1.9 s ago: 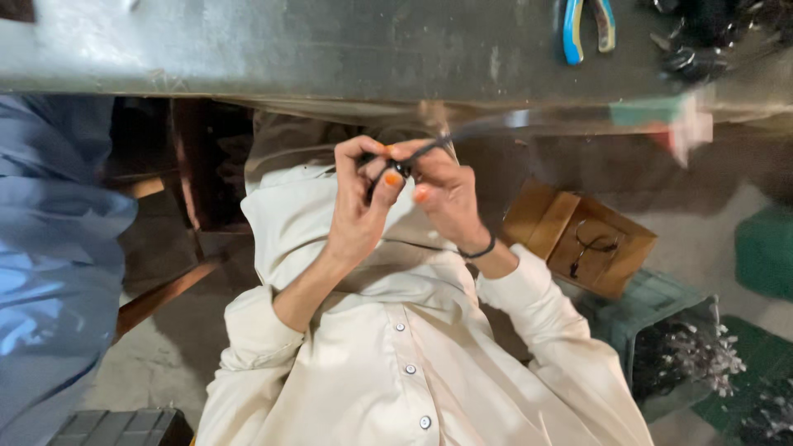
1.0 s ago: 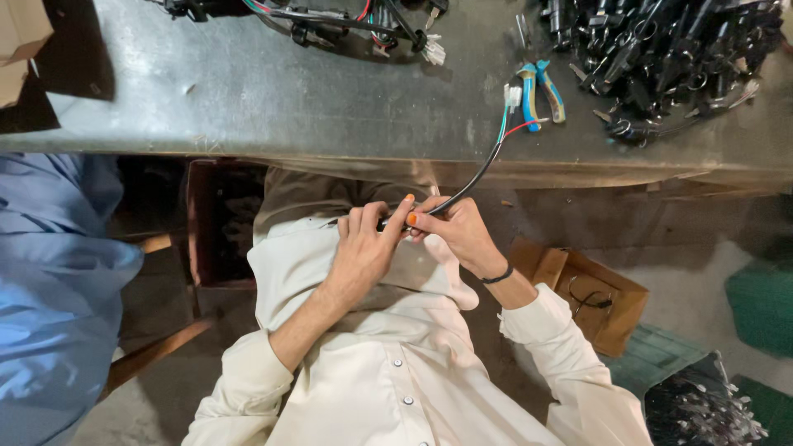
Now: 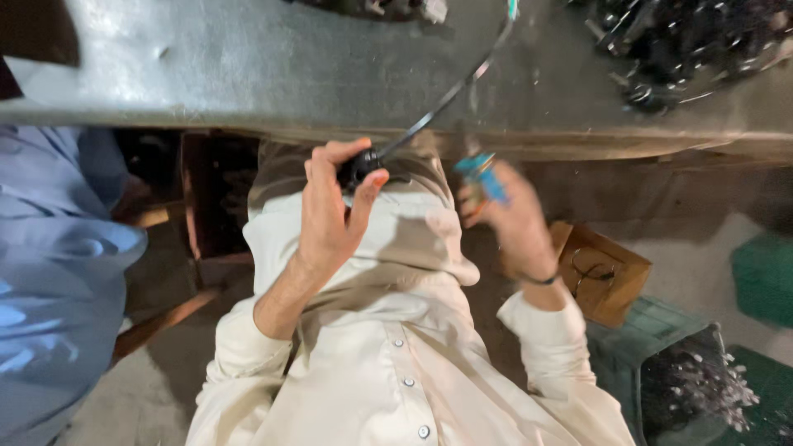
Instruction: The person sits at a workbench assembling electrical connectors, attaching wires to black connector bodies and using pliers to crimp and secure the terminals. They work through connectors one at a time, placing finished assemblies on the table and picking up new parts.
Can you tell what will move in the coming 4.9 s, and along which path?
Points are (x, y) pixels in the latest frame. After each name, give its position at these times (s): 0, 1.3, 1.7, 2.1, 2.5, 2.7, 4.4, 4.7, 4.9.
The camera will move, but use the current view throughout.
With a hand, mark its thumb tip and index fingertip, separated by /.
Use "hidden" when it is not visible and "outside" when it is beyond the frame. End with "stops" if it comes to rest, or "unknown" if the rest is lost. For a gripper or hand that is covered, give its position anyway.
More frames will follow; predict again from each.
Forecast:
blue and yellow pliers: (478, 171) (401, 210) (402, 212) (408, 212) (417, 216) (405, 212) (548, 12) stops
black key switch with cable: (406, 136) (389, 167) (394, 175) (405, 183) (412, 207) (389, 171) hidden hidden hidden
left hand: (380, 177)/(360, 146) (372, 197)/(356, 179) (376, 201)/(363, 183) (386, 218)/(369, 196) (390, 235)/(376, 212) (374, 200)/(357, 181) unknown
right hand: (479, 203)/(471, 180) (397, 223)/(400, 202) (396, 223)/(397, 205) (403, 213)/(402, 191) (412, 211)/(410, 199) (406, 223)/(407, 201) (497, 87)/(518, 62) stops

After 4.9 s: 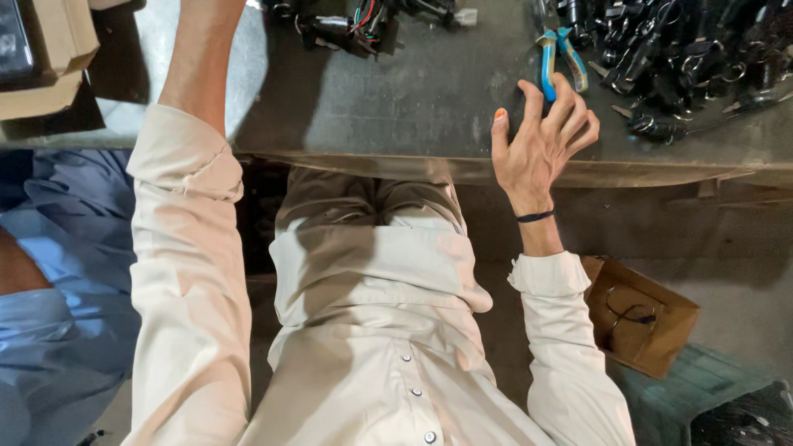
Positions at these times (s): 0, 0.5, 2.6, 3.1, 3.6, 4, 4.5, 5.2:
black key switch with cable: hidden hidden hidden hidden outside (438, 231) (293, 148) (360, 166)
right hand: (504, 115)/(525, 91) (509, 121)/(522, 104) outside (451, 126)/(454, 103) (452, 129)/(463, 105) (502, 169)/(489, 143) (376, 249)/(381, 247) (465, 212)/(489, 199)

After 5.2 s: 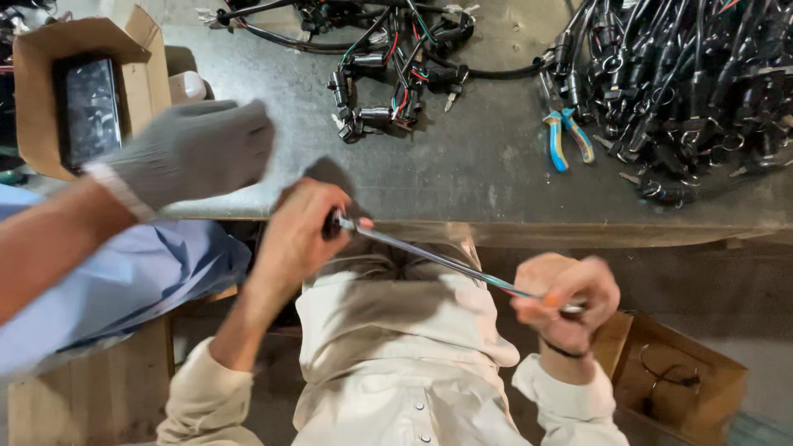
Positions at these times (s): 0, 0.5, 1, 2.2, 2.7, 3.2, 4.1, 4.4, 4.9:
blue and yellow pliers: (561, 125) (561, 125) (561, 125) (561, 125) (561, 125) (561, 125) (564, 175) (494, 284) (456, 282)
black key switch with cable: (390, 242) (462, 275) (466, 267) (457, 282) (453, 265) (467, 261) (445, 255) (442, 239) (447, 263)
left hand: (351, 231)/(345, 207) (421, 290)/(419, 262) (412, 286)/(420, 284) (425, 283)/(448, 295) (420, 291)/(430, 254) (435, 292)/(436, 248) (421, 289)/(407, 261) (424, 271)/(412, 246) (424, 288)/(416, 269)
right hand: (491, 291)/(513, 278) (428, 282)/(432, 262) (440, 278)/(437, 272) (448, 293)/(437, 288) (438, 280)/(436, 274) (457, 277)/(451, 262) (557, 194)/(574, 192) (497, 311)/(489, 285) (459, 286)/(459, 265)

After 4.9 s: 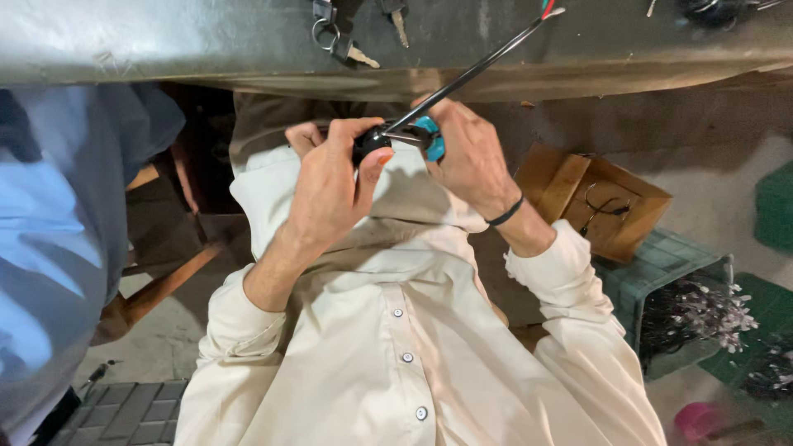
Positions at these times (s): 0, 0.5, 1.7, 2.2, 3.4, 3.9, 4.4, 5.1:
blue and yellow pliers: (424, 136) (415, 158) (412, 160) (407, 155) outside stops
black key switch with cable: (415, 114) (396, 105) (399, 125) (398, 114) hidden hidden hidden hidden
bunch of black key switches with wires: (353, 15) (353, 15) (353, 15) (353, 15) outside outside outside hidden
left hand: (387, 151)/(373, 124) (381, 141)/(359, 113) (386, 167)/(364, 142) (382, 157)/(360, 132) outside unknown
right hand: (427, 141)/(428, 114) (414, 171)/(416, 145) (420, 172)/(416, 145) (411, 170)/(414, 144) outside outside outside (430, 175)/(422, 179)

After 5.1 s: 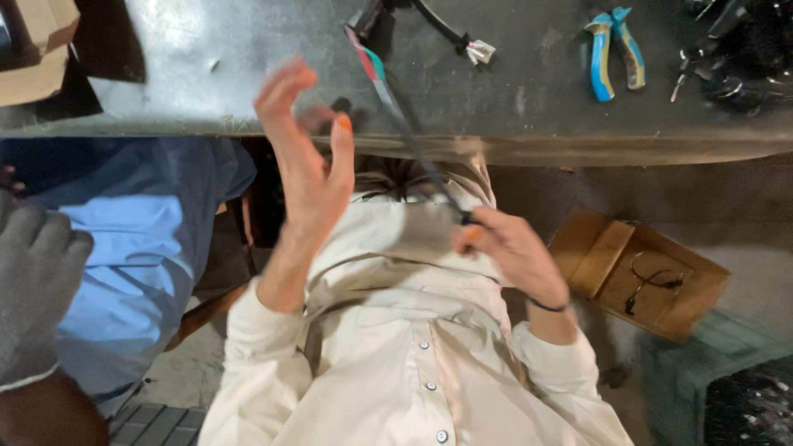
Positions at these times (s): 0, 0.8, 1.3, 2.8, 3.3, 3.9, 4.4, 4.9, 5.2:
black key switch with cable: (403, 124) (409, 163) (376, 133) (483, 244) (471, 279) (472, 242) (460, 184) (458, 204) (458, 205)
left hand: (345, 121)/(318, 84) (365, 103)/(374, 96) (428, 205)/(435, 205) (419, 256)/(419, 250) (422, 269)/(420, 246) (430, 249)/(428, 225) (432, 202)/(458, 175) (434, 227)/(472, 209) (439, 226)/(471, 222)
right hand: (470, 234)/(462, 238) (493, 292)/(484, 307) (458, 267)/(463, 287) (447, 257)/(445, 239) (454, 284)/(432, 259) (443, 257)/(441, 236) (451, 214)/(451, 202) (449, 238)/(445, 222) (454, 242)/(443, 224)

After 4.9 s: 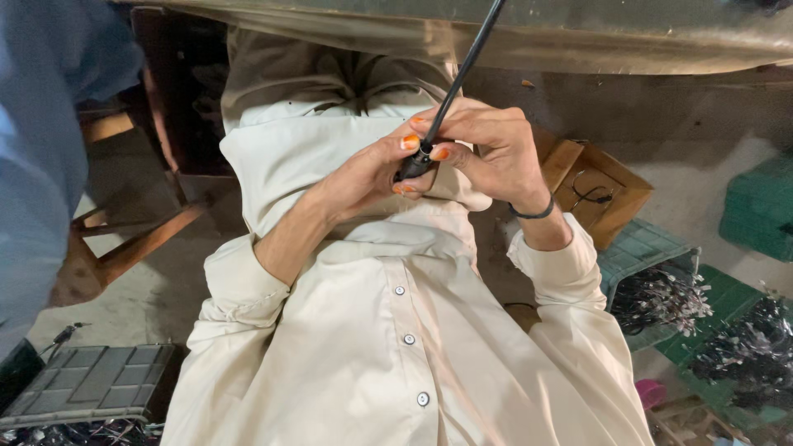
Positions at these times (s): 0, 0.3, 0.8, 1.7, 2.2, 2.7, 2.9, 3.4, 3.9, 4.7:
blue and yellow pliers: hidden hidden hidden hidden hidden outside (465, 123) (436, 116) (424, 122) (415, 125)
black key switch with cable: (442, 111) (442, 113) (452, 130) (463, 126) (463, 122) (387, 43) (394, 50) (442, 103) (417, 72) (405, 68)
left hand: (414, 141)/(455, 119) (418, 140)/(452, 136) (427, 156)/(460, 122) (404, 133)/(420, 93) (411, 137)/(428, 86) (373, 94)/(347, 52) (371, 96)/(353, 65) (403, 139)/(383, 109) (391, 112)/(364, 78) (383, 107)/(361, 76)
right hand: (432, 154)/(426, 135) (437, 160)/(424, 137) (440, 167)/(432, 152) (444, 137)/(438, 113) (434, 131)/(434, 118) (610, 27)/(635, 12) (474, 157)/(464, 116) (429, 116)/(437, 93) (426, 137)/(424, 101) (411, 137)/(417, 112)

